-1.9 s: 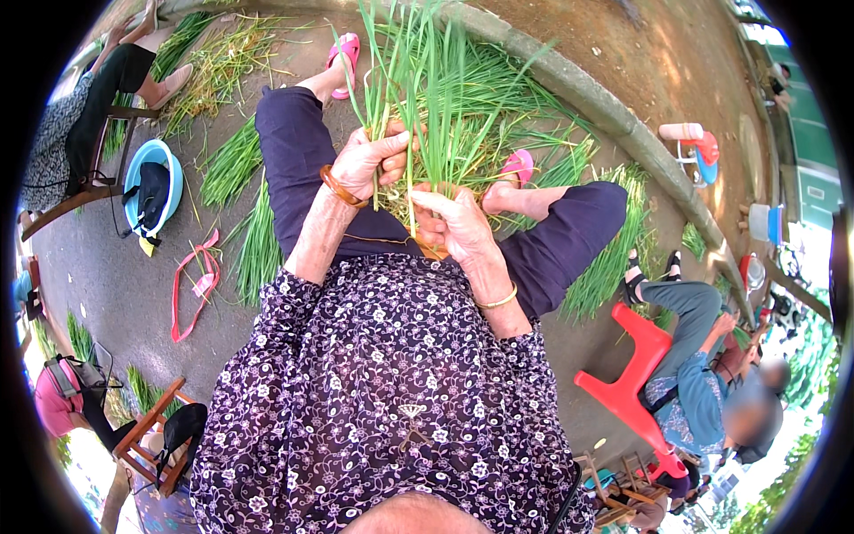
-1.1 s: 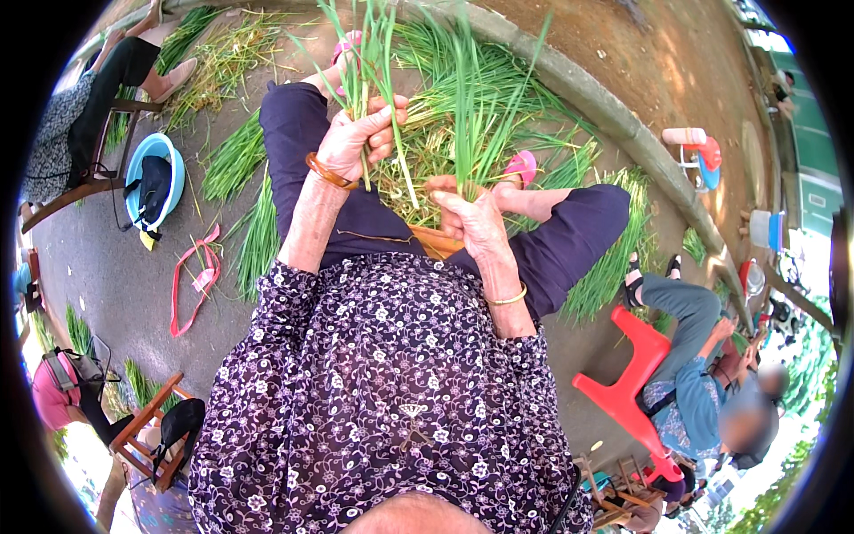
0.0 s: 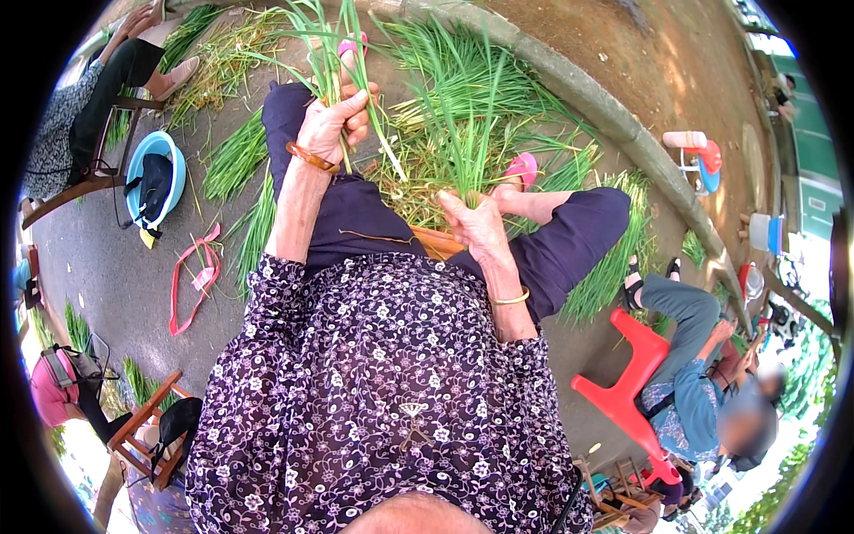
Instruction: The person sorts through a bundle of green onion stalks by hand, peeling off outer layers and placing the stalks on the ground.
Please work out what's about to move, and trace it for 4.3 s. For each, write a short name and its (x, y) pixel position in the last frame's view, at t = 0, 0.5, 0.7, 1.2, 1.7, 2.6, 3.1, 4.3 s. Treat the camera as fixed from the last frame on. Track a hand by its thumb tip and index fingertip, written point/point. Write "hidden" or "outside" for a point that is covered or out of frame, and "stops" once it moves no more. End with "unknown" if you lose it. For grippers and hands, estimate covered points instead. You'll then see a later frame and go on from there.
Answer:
small bunch of green onion stalks: (328, 80) (366, 119) (415, 151) (338, 122) (374, 121) (400, 130) (402, 131) (429, 160)
large bunch of green onion stalks: (470, 154) (490, 150) (472, 143) (500, 162) (510, 150) (486, 154) (469, 146) (518, 140)
single green onion stalk: (370, 96) (397, 139) (445, 165) (369, 136) (406, 140) (435, 156) (437, 149) (471, 156)
left hand: (364, 93)/(374, 88) (390, 132)/(409, 132) (433, 164)/(448, 162) (358, 123)/(370, 121) (400, 137)/(412, 136) (431, 149)/(440, 151) (434, 158)/(440, 157) (443, 178)/(451, 204)
right hand: (445, 195)/(442, 199) (460, 181)/(451, 169) (457, 168)/(436, 170) (486, 182)/(453, 179) (478, 185)/(460, 194) (451, 190)/(433, 189) (451, 185)/(431, 190) (470, 167)/(473, 154)

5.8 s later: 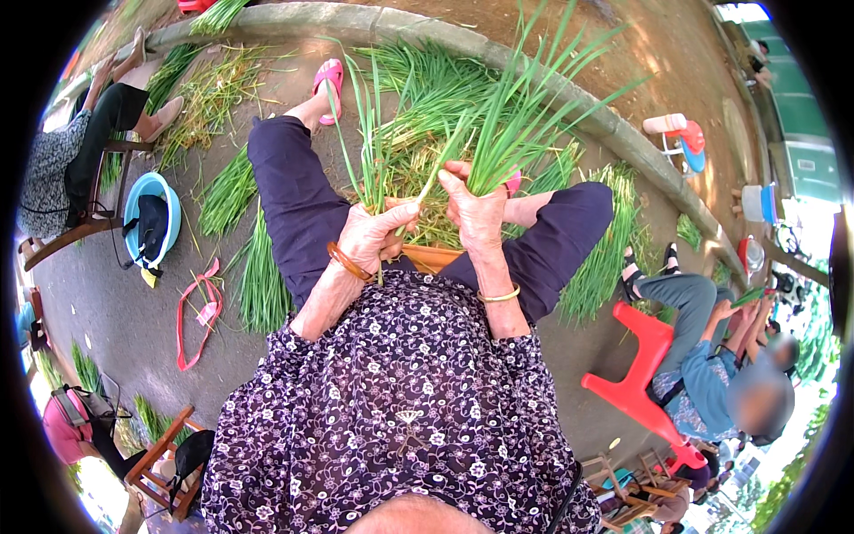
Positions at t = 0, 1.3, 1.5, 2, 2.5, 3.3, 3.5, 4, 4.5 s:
small bunch of green onion stalks: (372, 187) (324, 175) (333, 178) (359, 190) (366, 194) (301, 172) (307, 171) (320, 173) (342, 181)
large bunch of green onion stalks: (500, 147) (535, 162) (535, 158) (511, 133) (504, 132) (506, 144) (534, 152) (513, 157) (490, 156)
single green onion stalk: (444, 158) (389, 135) (402, 143) (438, 165) (451, 177) (355, 124) (361, 123) (374, 132) (398, 145)
left hand: (412, 205)/(416, 205) (351, 183)/(372, 183) (367, 188)/(383, 190) (395, 211)/(400, 212) (401, 223)/(402, 220) (324, 179)/(345, 171) (330, 178)/(352, 171) (346, 181)/(366, 178) (372, 188)/(391, 190)
right hand: (444, 175)/(448, 165) (495, 169)/(486, 162) (489, 171)/(478, 157) (466, 166)/(460, 140) (463, 166)/(461, 158) (491, 175)/(490, 178) (493, 173)/(489, 176) (485, 176)/(474, 175) (464, 175)/(450, 173)

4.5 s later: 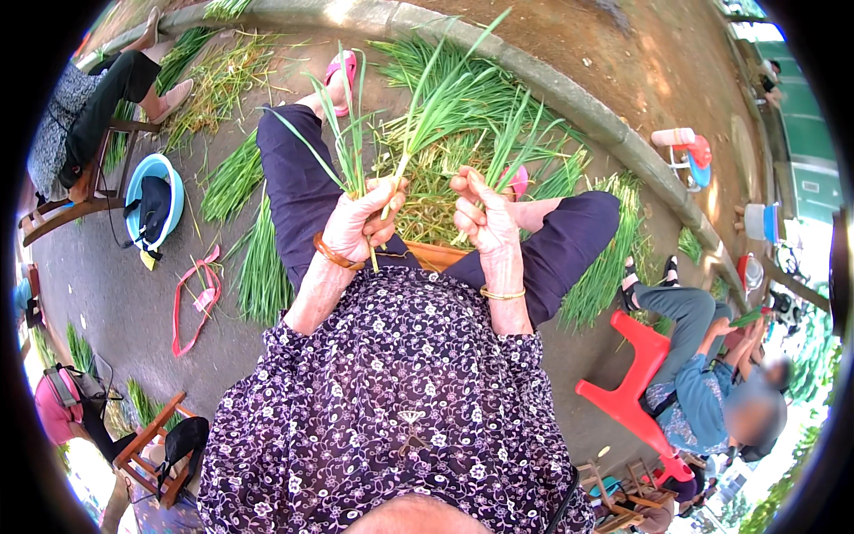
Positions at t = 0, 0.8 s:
small bunch of green onion stalks: (354, 174) (374, 181)
large bunch of green onion stalks: (504, 158) (517, 138)
single green onion stalk: (414, 140) (458, 168)
left hand: (384, 183)/(403, 185) (407, 195)/(417, 195)
right hand: (477, 176)/(463, 172) (469, 159)/(473, 169)

